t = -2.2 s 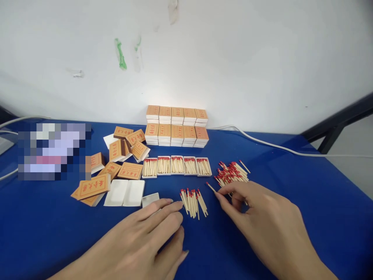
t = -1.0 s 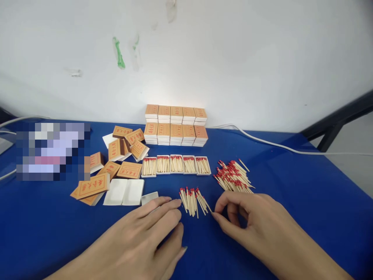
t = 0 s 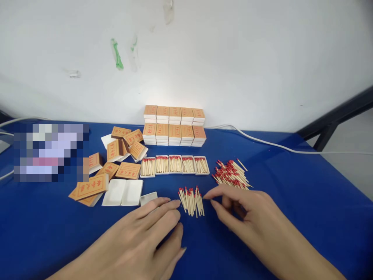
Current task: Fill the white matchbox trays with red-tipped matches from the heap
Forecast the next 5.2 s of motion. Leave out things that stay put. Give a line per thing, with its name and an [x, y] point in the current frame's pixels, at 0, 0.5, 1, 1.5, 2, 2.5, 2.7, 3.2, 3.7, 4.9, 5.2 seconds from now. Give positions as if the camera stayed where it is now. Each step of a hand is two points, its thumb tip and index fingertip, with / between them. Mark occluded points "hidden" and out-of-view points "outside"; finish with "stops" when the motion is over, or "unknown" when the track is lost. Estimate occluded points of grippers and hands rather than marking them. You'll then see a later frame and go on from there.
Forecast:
red-tipped match: hidden [219, 184] [213, 188] [205, 200] [206, 203] [206, 203] [206, 203] [206, 203] [206, 203] hidden hidden
red-tipped match: hidden hidden hidden hidden [219, 188] [211, 194] [206, 196] hidden hidden hidden hidden
right hand: [215, 198]/[208, 201] [225, 185]/[229, 192] [221, 192]/[223, 198] [213, 205]/[216, 215] [222, 186]/[224, 190] [215, 194]/[218, 201] [209, 195]/[213, 204] [224, 190]/[228, 194] [219, 186]/[225, 194] [210, 190]/[211, 199] [219, 185]/[223, 191]

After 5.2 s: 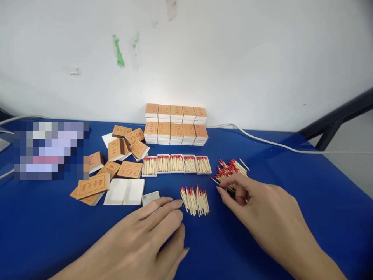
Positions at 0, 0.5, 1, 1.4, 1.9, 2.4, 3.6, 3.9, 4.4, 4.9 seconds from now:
white matchbox tray: [150, 198] [150, 198] [152, 205] [153, 216] [146, 231] [160, 222] [163, 224] stops
red-tipped match: [217, 183] [208, 199] [207, 201] hidden hidden hidden hidden hidden hidden hidden
red-tipped match: hidden hidden hidden hidden hidden hidden [220, 182] [221, 183] [205, 200] hidden
left hand: [186, 244]/[184, 234] [186, 243]/[184, 233] [174, 218]/[171, 194] [168, 213]/[153, 205] [163, 232]/[155, 213] [177, 224]/[164, 211] [170, 230]/[168, 212] [177, 227]/[170, 212] [180, 227]/[170, 212] [182, 228]/[171, 211]
right hand: [221, 185]/[225, 191] [209, 185]/[214, 196] [223, 179]/[231, 197] [225, 190]/[230, 197] [220, 188]/[222, 194] [221, 183]/[228, 193] [222, 181]/[229, 192] [222, 180]/[230, 193] [210, 197]/[219, 212] [219, 184]/[226, 194]

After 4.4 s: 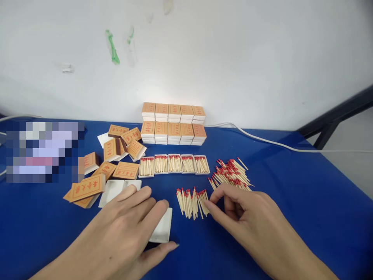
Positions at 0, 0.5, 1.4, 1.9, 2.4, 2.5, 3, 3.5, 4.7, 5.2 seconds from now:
red-tipped match: hidden [212, 186] [213, 189] [207, 198] hidden hidden hidden hidden hidden hidden
red-tipped match: hidden hidden hidden [218, 183] [212, 194] [211, 199] [209, 198] hidden hidden hidden
red-tipped match: hidden hidden hidden hidden hidden hidden [219, 183] [212, 193] [211, 198] [211, 198]
right hand: [207, 198]/[217, 213] [217, 184]/[224, 194] [219, 189]/[223, 198] [223, 184]/[223, 189] [216, 193]/[220, 200] [213, 193]/[217, 202] [225, 182]/[224, 186] [214, 189]/[219, 200] [225, 186]/[229, 193] [223, 191]/[228, 200]

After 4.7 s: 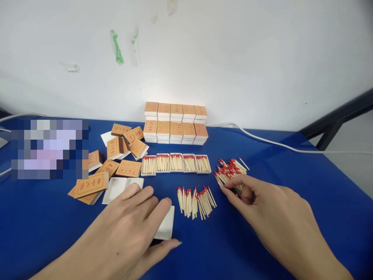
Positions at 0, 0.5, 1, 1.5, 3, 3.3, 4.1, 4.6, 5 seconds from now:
white matchbox tray: [165, 223] [165, 224] [166, 224] [165, 224] [160, 214] [163, 218] [177, 226] [183, 230] [183, 234]
red-tipped match: [221, 185] [216, 185] [210, 190] [210, 190] hidden hidden hidden hidden hidden
bunch of red-tipped matches: [196, 202] [196, 202] [196, 202] [196, 202] [190, 200] [199, 199] [211, 195] [215, 192] [224, 193]
left hand: [182, 233]/[168, 215] [182, 233]/[169, 213] [180, 230]/[168, 214] [179, 228]/[168, 215] [164, 216]/[162, 204] [169, 222]/[166, 204] [183, 237]/[183, 207] [178, 238]/[176, 228] [175, 251]/[185, 208]
right hand: [227, 185]/[230, 192] [224, 190]/[229, 199] [216, 190]/[221, 199] [216, 191]/[219, 200] [184, 195]/[200, 195] [194, 196]/[202, 196] [209, 198]/[218, 200] [215, 194]/[220, 203] [220, 195]/[222, 201]

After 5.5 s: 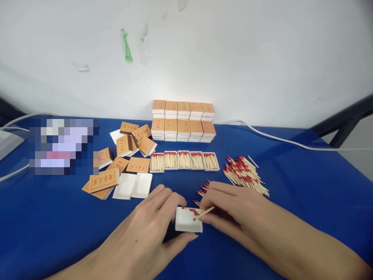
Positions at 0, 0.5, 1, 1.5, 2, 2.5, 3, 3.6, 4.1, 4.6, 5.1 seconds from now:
bunch of red-tipped matches: [200, 213] [188, 217] [187, 216] [189, 221] [190, 220] [194, 224] [190, 216] stops
bunch of red-tipped matches: hidden hidden hidden hidden hidden [217, 191] [217, 191] [215, 187] [217, 184] [208, 190] [184, 224]
left hand: [185, 224]/[185, 218] [183, 224]/[181, 221] [184, 220]/[183, 217] [192, 221]/[183, 221] [191, 220]/[182, 221] [197, 226]/[187, 219] [193, 223]/[186, 214] [192, 223]/[186, 213] [192, 223]/[186, 213] [192, 222]/[186, 216] [187, 222]/[183, 223]
right hand: [207, 215]/[206, 224] [198, 220]/[199, 228] [195, 220]/[201, 225] [195, 222]/[198, 228] [202, 221]/[201, 228] [224, 174]/[232, 183] [229, 180]/[236, 188] [217, 185]/[228, 195] [220, 181]/[228, 190] [206, 191]/[216, 203] [190, 224]/[200, 236]

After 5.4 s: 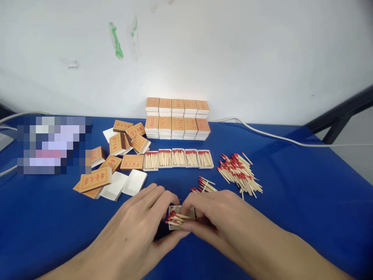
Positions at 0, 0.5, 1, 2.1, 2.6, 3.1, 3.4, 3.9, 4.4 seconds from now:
left hand: [177, 222]/[175, 218] [176, 219]/[173, 225] [179, 222]/[175, 224] [173, 220]/[177, 215] [170, 217]/[180, 206] stops
right hand: [181, 221]/[190, 232] [185, 216]/[188, 228] [186, 220]/[188, 229] [180, 220]/[186, 220] [205, 179]/[212, 181] [205, 188]/[212, 201] [206, 189]/[208, 199] [206, 180]/[215, 189] [205, 181]/[213, 182]

